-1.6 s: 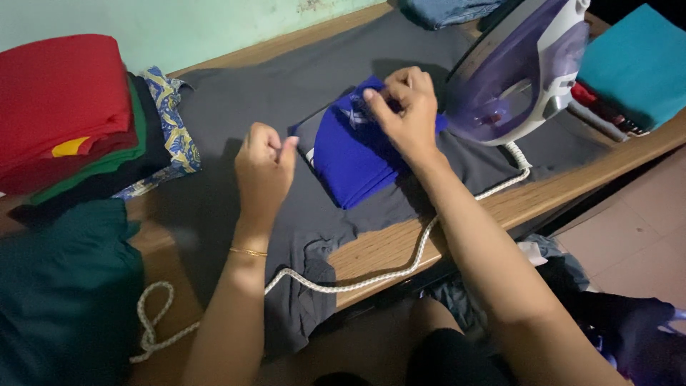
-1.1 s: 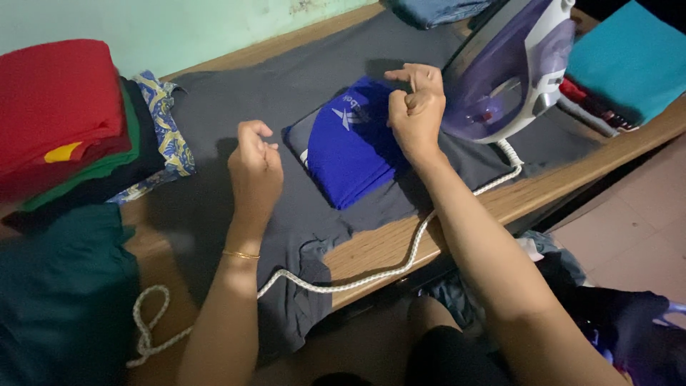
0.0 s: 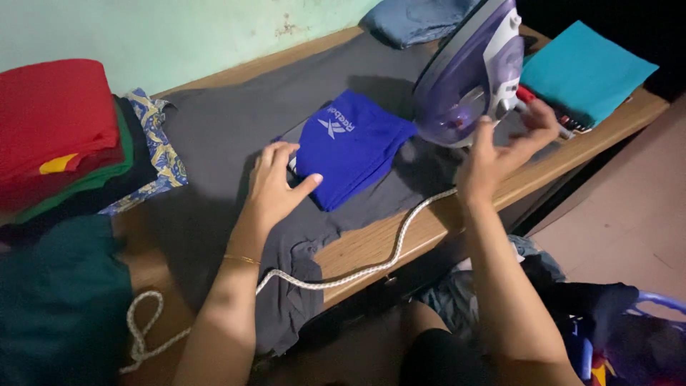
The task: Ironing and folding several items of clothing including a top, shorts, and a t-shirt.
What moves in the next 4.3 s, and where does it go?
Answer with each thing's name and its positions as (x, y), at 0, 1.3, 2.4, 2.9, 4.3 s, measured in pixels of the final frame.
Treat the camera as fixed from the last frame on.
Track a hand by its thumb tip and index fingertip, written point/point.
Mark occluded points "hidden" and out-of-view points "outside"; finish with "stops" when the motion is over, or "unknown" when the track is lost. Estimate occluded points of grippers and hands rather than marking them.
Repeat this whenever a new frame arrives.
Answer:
purple and white iron: (469, 75) (346, 148) (397, 127) (443, 66) (450, 73)
left hand: (313, 175)/(293, 144) (336, 198)/(288, 150) (340, 199)/(294, 151) (341, 201)/(294, 151) (297, 172)/(295, 170)
right hand: (483, 118)/(521, 110) (317, 125)/(345, 104) (369, 98)/(399, 80) (480, 21)/(474, 39) (376, 180)/(379, 180)

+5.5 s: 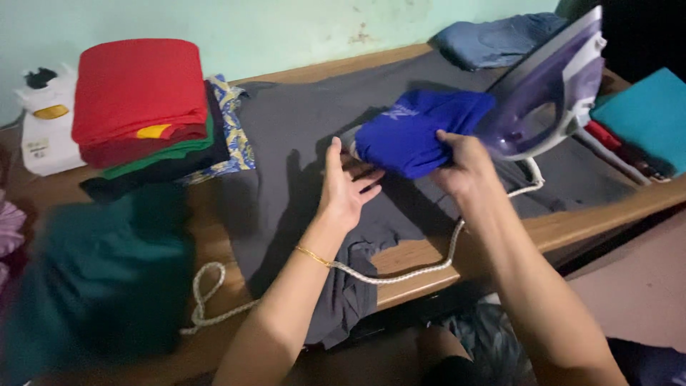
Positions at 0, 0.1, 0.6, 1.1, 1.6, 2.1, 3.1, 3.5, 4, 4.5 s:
blue Reebok shorts: (418, 131) (420, 126) (417, 132) (428, 180) (640, 203) outside outside outside outside outside
left hand: (340, 141)/(358, 151) (325, 138)/(354, 153) (289, 120)/(356, 118) (359, 163)/(364, 136) (362, 175)/(365, 151) (365, 202)/(355, 167) (366, 206)/(354, 173) (372, 207)/(360, 174) (348, 203)/(342, 177) unknown
right hand: (437, 130)/(426, 125) (443, 125)/(431, 118) (452, 130)/(437, 123) (449, 164)/(428, 163) (588, 201)/(552, 197) outside (682, 75)/outside (601, 106)/(648, 83) (587, 219)/(625, 197) outside

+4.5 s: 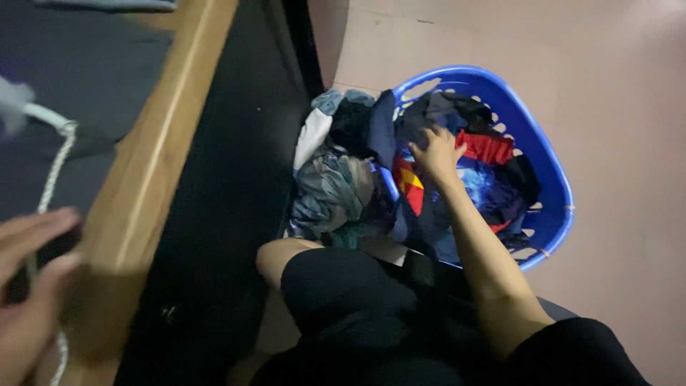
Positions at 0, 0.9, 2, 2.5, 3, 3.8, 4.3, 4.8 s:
navy Sonic print t-shirt: (474, 188) (445, 139) (307, 116) outside hidden outside outside outside
right hand: (410, 149)/(423, 131) (429, 129)/(423, 117) (375, 79)/outside outside unknown

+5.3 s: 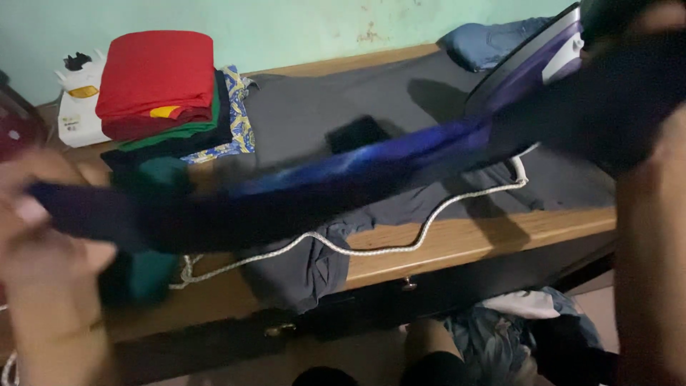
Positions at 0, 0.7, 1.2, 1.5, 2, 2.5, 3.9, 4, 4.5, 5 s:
navy Sonic print t-shirt: (348, 177) (326, 64) (351, 160) (345, 149) (348, 143) (339, 152) (343, 165) (346, 163) (344, 161) (341, 169)
left hand: (60, 204)/(70, 186) (63, 98)/(76, 103) (200, 191)/(204, 175) (243, 148)/(231, 144) (234, 140)/(242, 136) (237, 179)/(231, 153) (262, 128)/(253, 107) (261, 129)/(252, 106) (255, 128)/(251, 123) (234, 149)/(239, 134)
right hand: (578, 68)/(554, 56) (567, 92)/(562, 91) (516, 135)/(515, 145) (456, 126)/(464, 125) (451, 130)/(449, 122) (445, 155)/(441, 139) (404, 98)/(426, 77) (409, 97)/(425, 76) (428, 84)/(431, 61) (468, 158)/(462, 147)

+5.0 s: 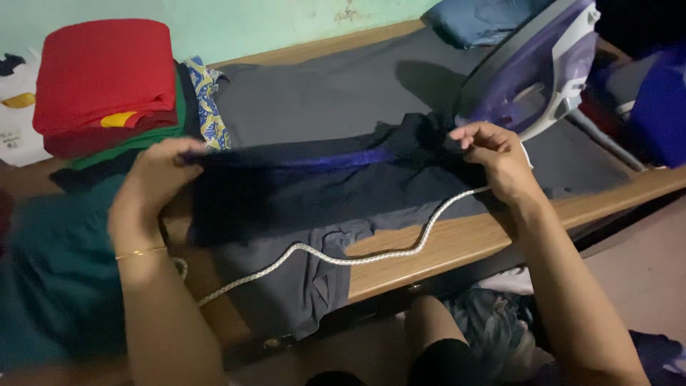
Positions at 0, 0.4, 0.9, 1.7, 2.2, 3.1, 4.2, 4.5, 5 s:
purple and white iron: (531, 73) (531, 73) (531, 73) (531, 73) (531, 73) (531, 73) (330, 152) (327, 157) (427, 110)
navy Sonic print t-shirt: (327, 180) (330, 187) (333, 182) (332, 174) (327, 178) (309, 204) (309, 204) (309, 204) (344, 178)
left hand: (199, 171)/(203, 152) (208, 168)/(206, 166) (217, 147)/(210, 151) (213, 152)/(184, 168) (215, 195)/(203, 198) (237, 192)/(194, 163) (241, 191)/(233, 153) stops
right hand: (469, 157)/(461, 145) (470, 152)/(460, 153) (445, 139)/(459, 130) (437, 113)/(459, 104) (404, 186)/(408, 142) (565, 97)/(601, 83) (288, 147)/(323, 116) (282, 156)/(315, 125) (385, 104)/(416, 67)

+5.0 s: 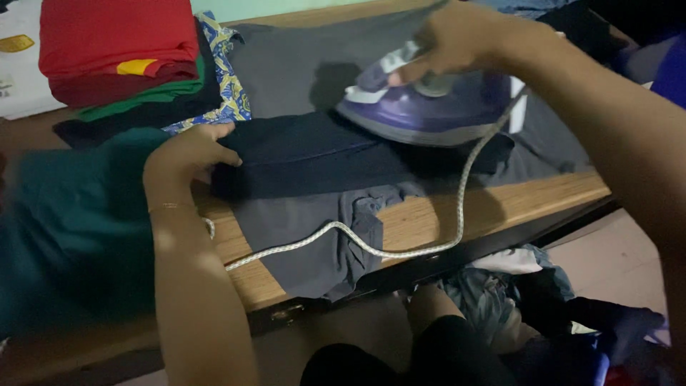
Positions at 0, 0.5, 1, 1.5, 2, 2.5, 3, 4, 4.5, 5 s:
purple and white iron: (434, 96) (445, 123) (445, 115) (438, 101) (349, 133) (362, 124) (569, 61) (447, 132) (501, 98) (507, 118)
navy Sonic print t-shirt: (348, 158) (352, 154) (359, 148) (356, 140) (336, 173) (339, 168) (439, 143) (422, 142) stops
left hand: (240, 164)/(226, 123) (243, 141)/(238, 102) (308, 115)/(291, 74) (280, 114)/(265, 112) (280, 169)/(255, 147) (283, 162)/(284, 138) (430, 99)/(416, 65) (392, 178)/(397, 178) (386, 164)/(384, 152) (381, 148)/(389, 137)
right hand: (395, 85)/(426, 52) (415, 108)/(447, 88) (414, 93)/(455, 83) (419, 72)/(460, 68) (307, 123)/(345, 95) (329, 97)/(371, 87) (566, 17)/(609, 29) (412, 116)/(450, 101) (475, 61)/(508, 65) (472, 81)/(515, 39)

